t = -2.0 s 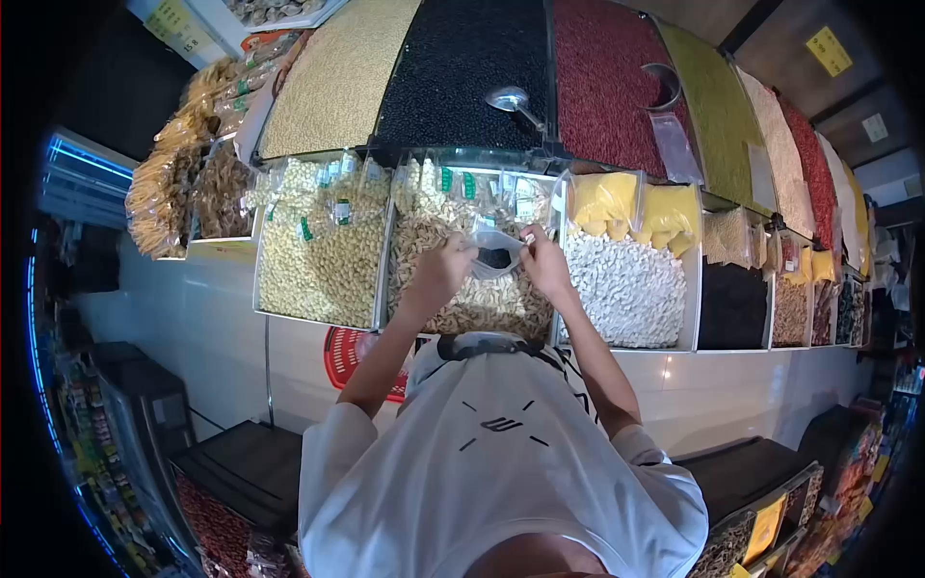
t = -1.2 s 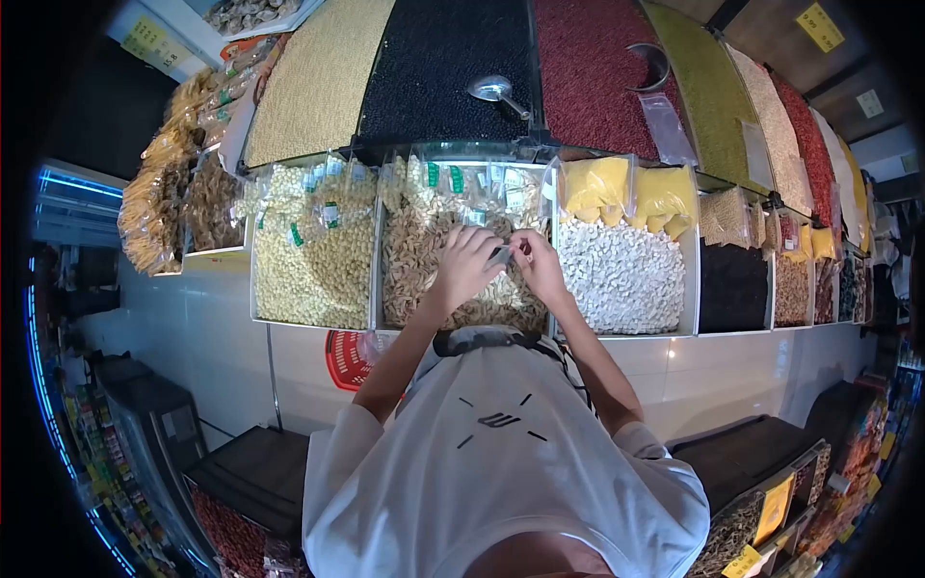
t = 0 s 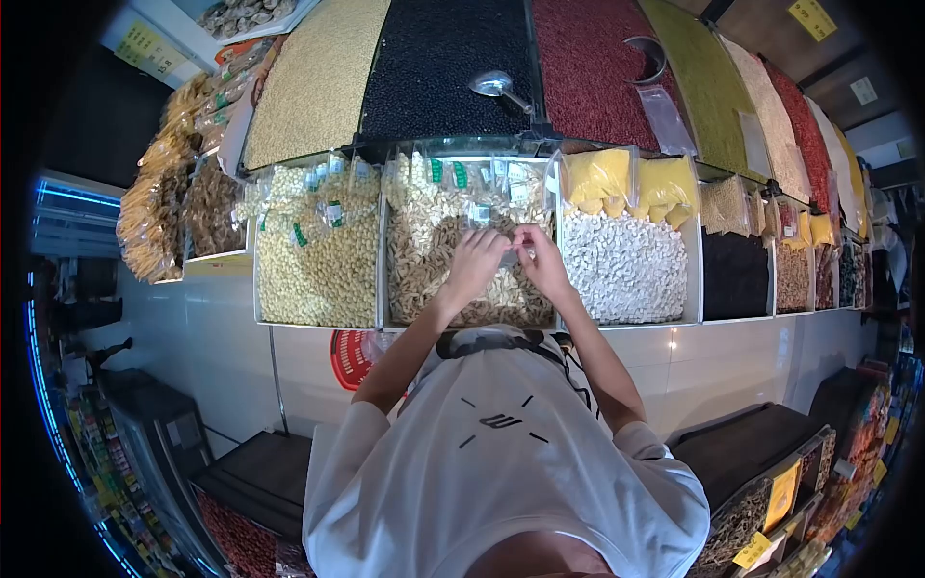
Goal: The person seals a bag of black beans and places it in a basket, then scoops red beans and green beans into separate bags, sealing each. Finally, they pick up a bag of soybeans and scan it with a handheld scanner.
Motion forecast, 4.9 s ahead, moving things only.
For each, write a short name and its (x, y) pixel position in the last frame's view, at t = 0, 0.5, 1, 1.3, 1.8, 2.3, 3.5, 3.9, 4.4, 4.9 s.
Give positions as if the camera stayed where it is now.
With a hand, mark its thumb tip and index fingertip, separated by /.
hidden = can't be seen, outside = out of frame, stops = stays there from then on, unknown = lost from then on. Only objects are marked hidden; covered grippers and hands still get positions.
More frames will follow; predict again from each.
clear zip bag of black beans: (507, 256) (493, 249) (488, 251) (482, 251) (490, 253) (495, 252) (499, 248) (499, 241) (495, 243) (496, 232)
left hand: (503, 246)/(503, 245) (475, 242)/(472, 238) (474, 243)/(474, 241) (470, 242)/(470, 236) (484, 245)/(483, 241) (489, 243)/(487, 243) (465, 240)/(463, 238) (501, 231)/(496, 226) (462, 227)/(457, 216) (426, 227)/(427, 209)
right hand: (519, 248)/(520, 231) (517, 240)/(519, 221) (510, 235)/(507, 219) (493, 246)/(488, 227) (502, 244)/(500, 225) (509, 243)/(508, 226) (526, 242)/(527, 228) (512, 227)/(516, 217) (527, 222)/(536, 220) (541, 212)/(552, 222)

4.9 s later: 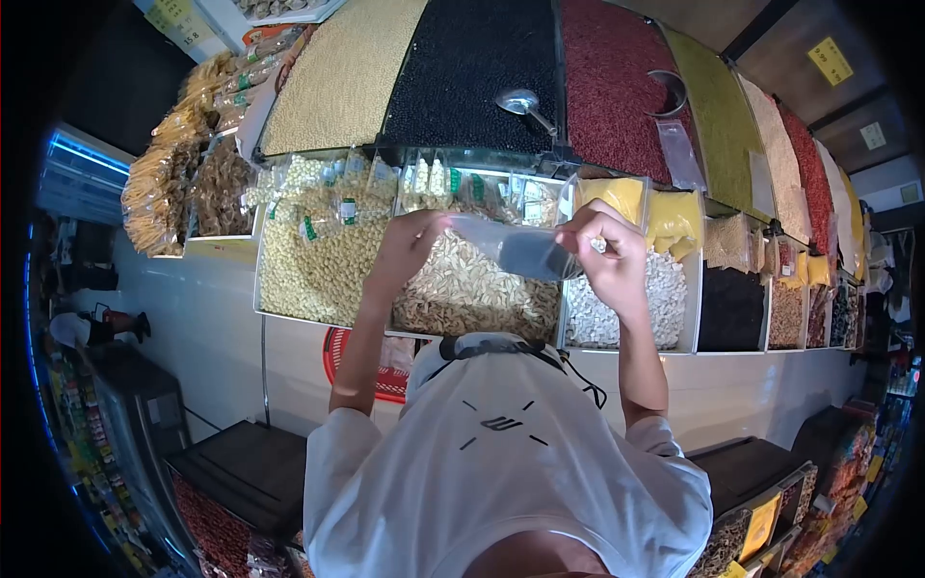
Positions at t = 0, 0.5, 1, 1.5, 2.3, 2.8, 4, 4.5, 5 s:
clear zip bag of black beans: (520, 249) (530, 197) (525, 214) (563, 195) (501, 263) (429, 376) (455, 361) stops
red plastic shopping basket: (376, 363) (376, 363) (376, 363) (376, 363) (376, 363) (376, 363) (322, 371) (422, 383) (519, 399)
left hand: (449, 235)/(451, 218) (526, 233)/(526, 207) (514, 244)/(515, 225) (528, 270)/(526, 227) (507, 290)/(496, 257) (386, 397)/(383, 394) (431, 405)/(436, 401) (489, 418)/(479, 416) (526, 408)/(522, 416)
right hand: (569, 234)/(579, 244) (559, 232)/(576, 167) (531, 246)/(537, 224) (551, 228)/(556, 208) (531, 287)/(525, 272) (453, 375)/(440, 342) (446, 401)/(447, 390) (583, 404)/(575, 399) (651, 360)/(644, 354)

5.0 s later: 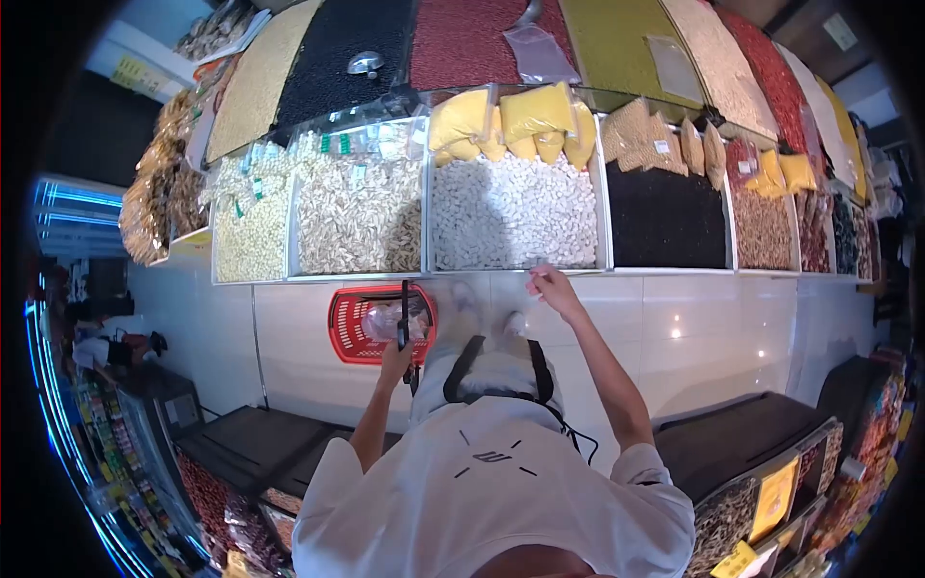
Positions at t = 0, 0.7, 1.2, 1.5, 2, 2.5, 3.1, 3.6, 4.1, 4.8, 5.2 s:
red plastic shopping basket: (382, 324) (341, 305) (332, 309) (339, 312) (379, 307) (413, 289) stops
shiny metal scoop: (366, 64) (367, 65) (375, 66) (365, 54) (502, 75) (618, 145) (633, 158) (631, 84) (555, 106) (589, 66) (568, 62)
clear zip bag for red beans: (539, 55) (539, 55) (539, 55) (539, 55) (539, 55) (539, 55) (541, 57) (501, 94) (502, 150) (414, 224) (372, 254)
left hand: (410, 341)/(408, 350) (414, 341)/(415, 353) (413, 332)/(417, 336) (422, 329)/(424, 334) (444, 318)/(445, 334) (432, 295)/(426, 303) (524, 66)/(515, 77) (444, 90)/(445, 84) (479, 146)/(471, 130) (399, 213)/(397, 210) (354, 262)/(341, 255)
right hand: (534, 276)/(530, 272) (373, 83)/(386, 71) (377, 72)/(392, 76) (376, 52)/(387, 62) (511, 108)/(513, 116) (612, 173)/(609, 195) (626, 186)/(620, 207) (599, 121)/(596, 121) (531, 156)/(534, 161) (598, 74)/(614, 88) (569, 58)/(574, 56)

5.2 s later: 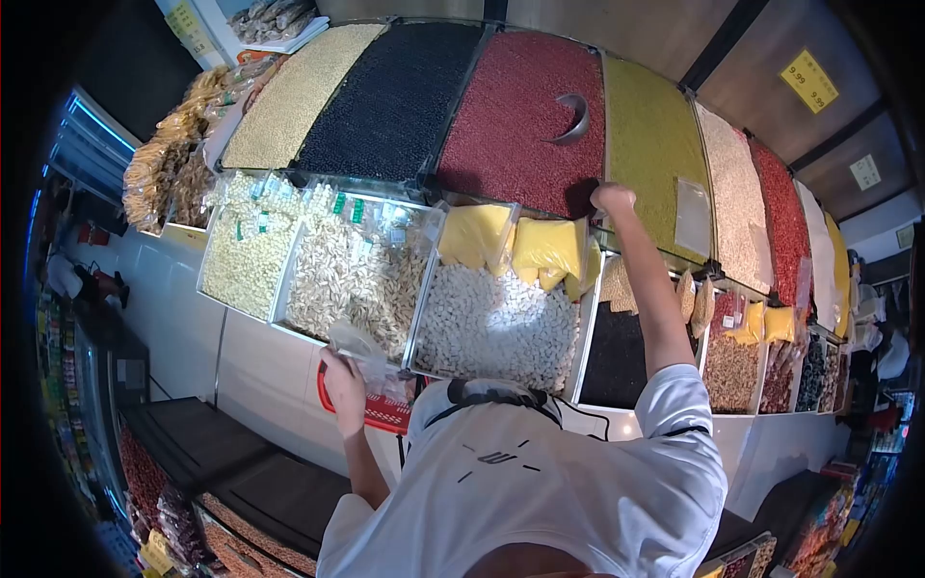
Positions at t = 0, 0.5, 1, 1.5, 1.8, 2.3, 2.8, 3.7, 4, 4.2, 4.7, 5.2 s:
shiny metal scoop: (596, 195) (578, 186) (591, 174) (576, 152) (612, 139) (577, 183) (588, 150) (586, 158) (569, 182) stops
clear zip bag for red beans: (364, 358) (391, 155) (508, 153) (553, 155) (526, 143) (517, 146) (518, 148) (518, 148) (527, 149) (541, 170) (528, 343) (518, 313)
left hand: (345, 356)/(334, 345) (384, 151)/(383, 139) (532, 148)/(529, 148) (551, 132)/(551, 134) (523, 108)/(521, 112) (510, 109)/(505, 112) (518, 110)/(511, 115) (515, 112)/(508, 117) (523, 115)/(520, 118) (544, 143)/(542, 143) (502, 326)/(504, 317) (492, 313)/(502, 303)
right hand: (599, 195)/(604, 191) (582, 191)/(583, 212) (607, 189)/(608, 208) (591, 164)/(599, 173) (635, 157)/(639, 161) (580, 195)/(582, 205) (615, 172)/(613, 185) (611, 182)/(608, 174) (582, 191)/(586, 182) (578, 166)/(583, 157) (555, 327)/(562, 331) (547, 311)/(552, 314)

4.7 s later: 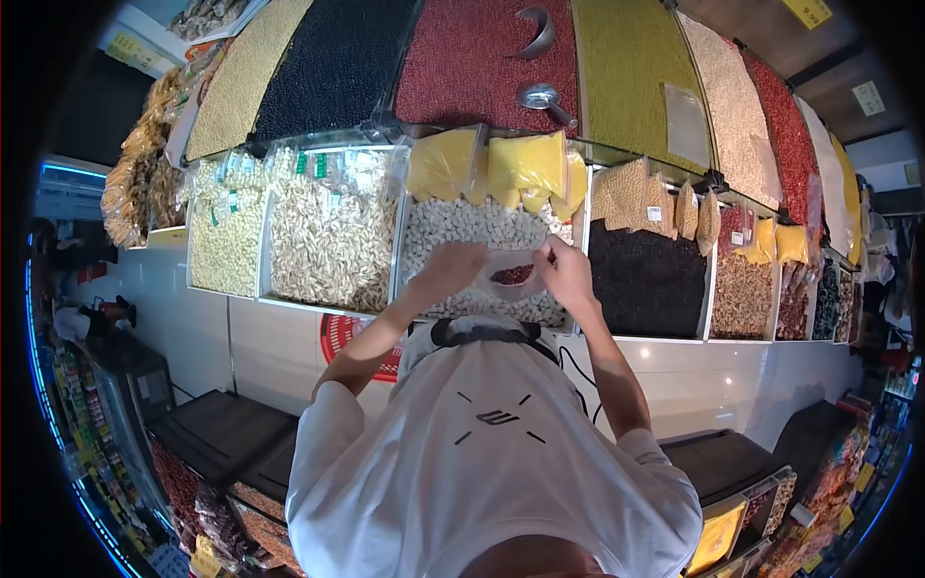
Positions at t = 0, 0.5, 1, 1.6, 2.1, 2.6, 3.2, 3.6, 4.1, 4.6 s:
clear zip bag for red beans: (510, 273) (497, 242) (491, 246) (520, 249) stops
left hand: (479, 258)/(480, 248) (466, 245)/(475, 232) (453, 240)/(453, 236) (520, 247)/(519, 238) (519, 250)/(516, 246) (512, 248)/(510, 246) (504, 247)/(505, 240) (514, 249)/(513, 244) (513, 253)/(511, 247) (505, 249)/(504, 243)
right hand: (537, 252)/(546, 256) (530, 235)/(536, 238) stops

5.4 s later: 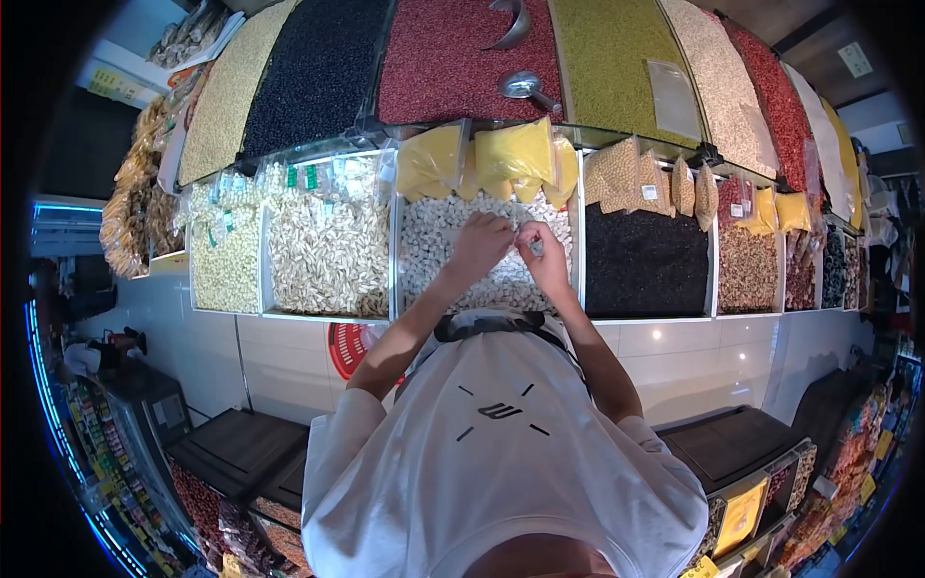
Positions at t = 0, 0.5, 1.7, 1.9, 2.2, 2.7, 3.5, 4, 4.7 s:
clear zip bag for red beans: (515, 241) (515, 244) (498, 245) (499, 245) (498, 247) (496, 248) (487, 247) stops
left hand: (509, 245)/(507, 241) (513, 243)/(508, 240) (495, 240)/(495, 236) (494, 240)/(492, 237) (493, 241)/(492, 237) (491, 239)/(487, 238) (479, 235)/(478, 232) stops
right hand: (519, 244)/(524, 233) (523, 244)/(525, 239) (510, 242)/(510, 226) (512, 244)/(508, 227) (510, 242)/(506, 226) (504, 242)/(503, 223) (496, 238)/(496, 222) (494, 237)/(491, 224) (488, 236)/(490, 226)

